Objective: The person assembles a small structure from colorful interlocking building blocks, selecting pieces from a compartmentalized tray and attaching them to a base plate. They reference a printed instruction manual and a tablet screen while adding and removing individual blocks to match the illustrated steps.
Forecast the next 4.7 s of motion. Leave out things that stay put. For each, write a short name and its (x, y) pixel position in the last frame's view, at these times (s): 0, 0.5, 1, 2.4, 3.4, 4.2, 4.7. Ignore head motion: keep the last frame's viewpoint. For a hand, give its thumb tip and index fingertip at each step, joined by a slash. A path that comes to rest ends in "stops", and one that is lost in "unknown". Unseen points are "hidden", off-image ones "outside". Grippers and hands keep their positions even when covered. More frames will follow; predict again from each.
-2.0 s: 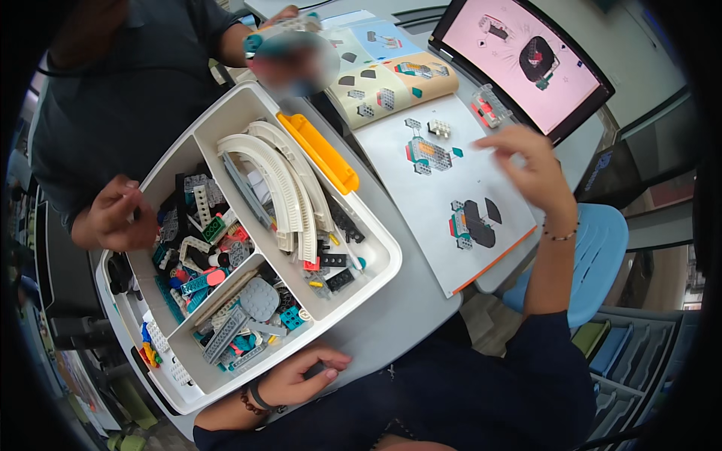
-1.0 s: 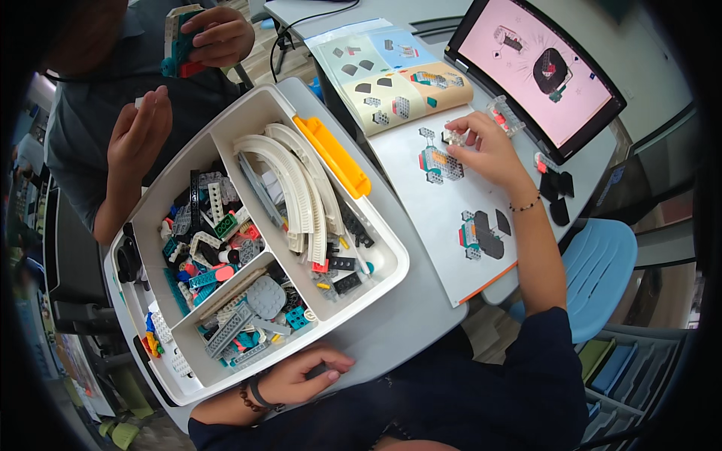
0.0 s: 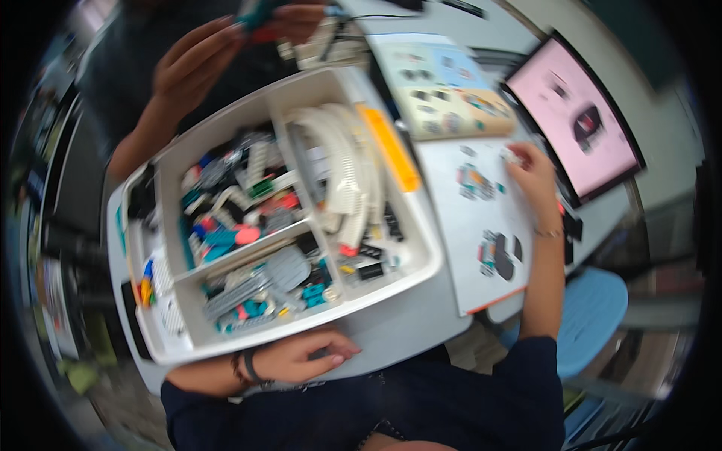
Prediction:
small white block piece: (510, 156) (524, 153) hidden hidden (520, 169) stops
white and coral block assembly: (161, 276) (161, 276) (170, 261) (458, 81) (551, 171) (535, 198) (552, 196)
left hand: (340, 361)/(353, 353) (217, 391)/(231, 382) (175, 275)/(166, 239) (446, 66)/(458, 70) (292, 421)/(311, 395) (316, 368)/(336, 362) (312, 363)/(333, 359)
right hand: (513, 164)/(512, 147) (525, 159)/(520, 140) (526, 155)/(522, 138) (495, 129)/(501, 87) (545, 177)/(561, 171) (527, 201)/(543, 195) (545, 198)/(558, 193)

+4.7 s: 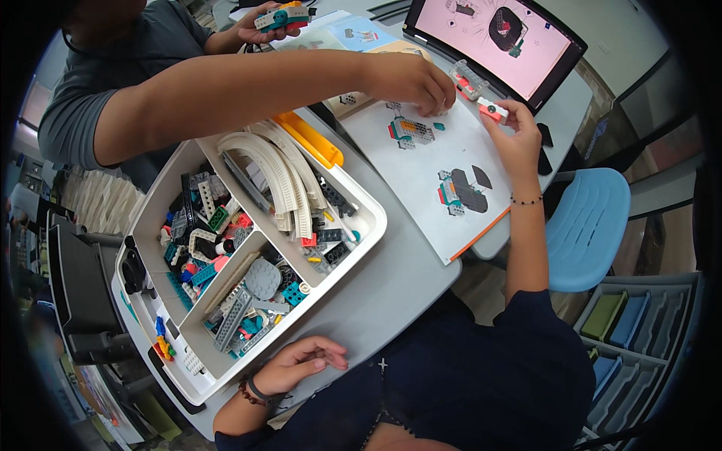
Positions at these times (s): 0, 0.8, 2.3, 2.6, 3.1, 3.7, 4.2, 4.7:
white and coral block assembly: (492, 110) (418, 125) (479, 108) (482, 103) (490, 96) (504, 92) (513, 133) (452, 190)
left hand: (323, 362)/(343, 352) (327, 359)/(346, 348) (321, 361)/(340, 352) (318, 356)/(338, 347) (318, 356)/(337, 348) (333, 358)/(345, 345) (335, 360)/(348, 345) (342, 361)/(355, 341)
right hand: (485, 116)/(497, 106) (418, 131)/(411, 95) (471, 117)/(482, 106) (479, 115)/(487, 106) (492, 91)/(493, 95) (518, 92)/(514, 96) (514, 139)/(516, 136) (460, 200)/(464, 180)

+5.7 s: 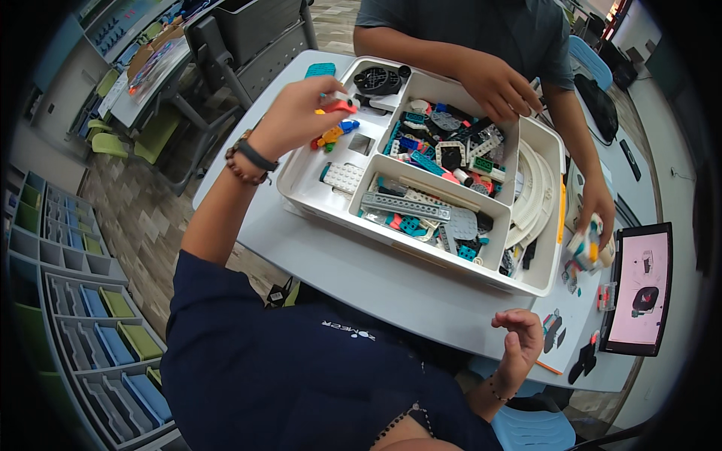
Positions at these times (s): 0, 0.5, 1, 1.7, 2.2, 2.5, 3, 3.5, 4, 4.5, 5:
white and coral block assembly: (340, 105) (365, 140) (356, 141) (357, 139) (356, 138) (357, 141) (364, 139) stops
white, teal and yellow block model: (588, 248) (588, 248) (588, 248) (588, 248) (588, 248) (588, 248) (588, 248) (588, 248) (566, 131) (571, 261) (566, 304)
left hand: (342, 113)/(341, 95) (363, 148)/(374, 132) (353, 151)/(359, 135) (354, 160)/(368, 130) (353, 162)/(363, 134) (351, 164)/(367, 138) (350, 153)/(369, 121) (321, 208)/(337, 183) (317, 231)/(334, 209) (546, 252)/(550, 237) (559, 286)/(553, 303)
right hand: (507, 336)/(509, 316) (492, 345)/(496, 329) (486, 341)/(489, 328) unknown

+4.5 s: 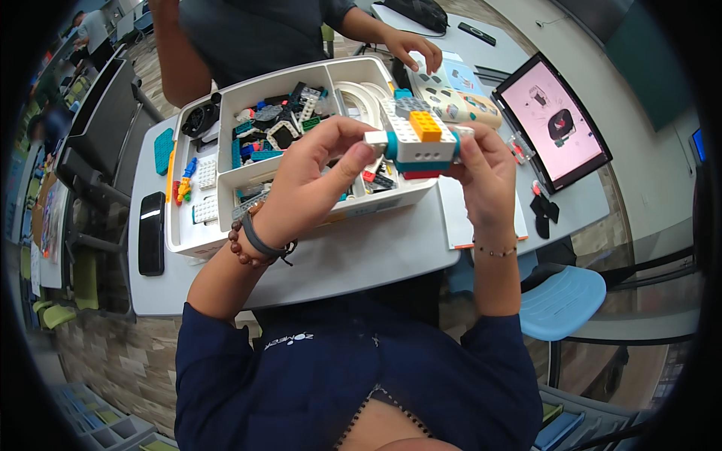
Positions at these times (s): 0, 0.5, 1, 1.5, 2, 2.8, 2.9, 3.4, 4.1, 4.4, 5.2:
white, teal and yellow block model: (420, 139) (483, 184) (471, 222) (442, 244) (421, 248) (455, 224) (502, 182) (522, 156) (531, 183) (530, 175) (480, 182)
left hand: (365, 147)/(373, 135) (415, 165)/(436, 184) (419, 231)/(410, 231) (399, 258)/(385, 259) (387, 260)/(376, 257) (397, 239)/(408, 244) (394, 243)/(406, 246) (391, 250)/(399, 249) (416, 254)/(427, 234) (440, 248)/(454, 219) (460, 226)/(464, 201)
right hand: (466, 135)/(448, 127) (486, 216)/(493, 192) (484, 244)/(479, 224) (445, 283)/(463, 253) (433, 279)/(436, 251) (468, 244)/(447, 224) (513, 203)/(496, 195) (521, 170)/(515, 166) (531, 191)/(545, 188) (530, 187)/(542, 180) (509, 193)/(501, 155)

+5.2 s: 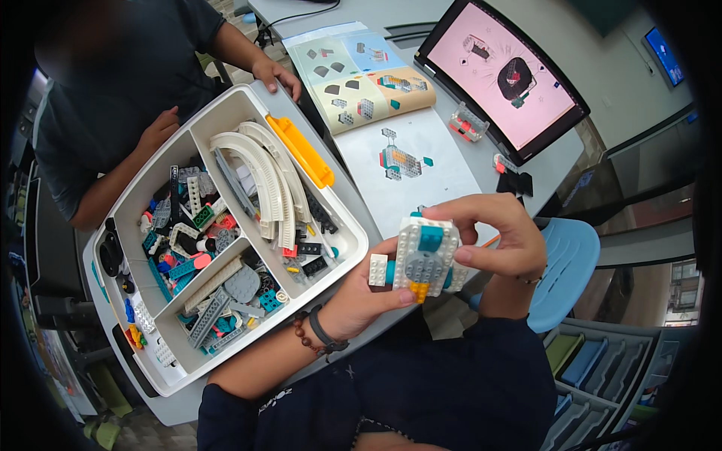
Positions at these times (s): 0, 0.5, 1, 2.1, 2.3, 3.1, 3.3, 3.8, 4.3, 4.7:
white, teal and yellow block model: (423, 259) (419, 268) (399, 266) (397, 270) (399, 269) (403, 268) (405, 268) (405, 265) stops
left hand: (413, 295)/(412, 239) (410, 302)/(412, 245) (394, 292)/(398, 248) (391, 293)/(393, 250) (393, 292)/(396, 250) (397, 290)/(401, 251) (397, 290)/(402, 252) (399, 287)/(404, 249) stops
right hand: (469, 246)/(448, 191) (483, 255)/(464, 227) (437, 143)/(432, 147) (439, 157)/(433, 159) (434, 175)/(428, 174) (434, 162)/(426, 162) (441, 140)/(436, 144) (442, 138)/(438, 141) (434, 130)/(431, 97) (431, 123)/(427, 95)

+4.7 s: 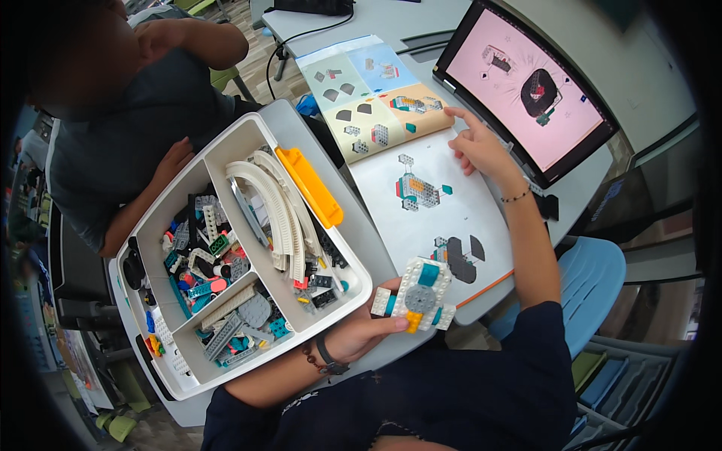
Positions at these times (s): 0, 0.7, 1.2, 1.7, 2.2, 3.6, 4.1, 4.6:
white, teal and yellow block model: (420, 294) (449, 266) (454, 232) (450, 238) stops
small black block: hidden hidden hidden hidden hidden hidden (188, 239) (215, 264)
left hand: (408, 320)/(418, 281) (438, 293)/(431, 257) (452, 252)/(423, 211) unknown
right hand: (452, 147)/(448, 115) (450, 148)/(445, 113) (449, 146)/(446, 110) (448, 144)/(445, 113) (457, 140)/(450, 108) (194, 247)/(195, 236) (192, 245)/(196, 231) (222, 275)/(225, 264)

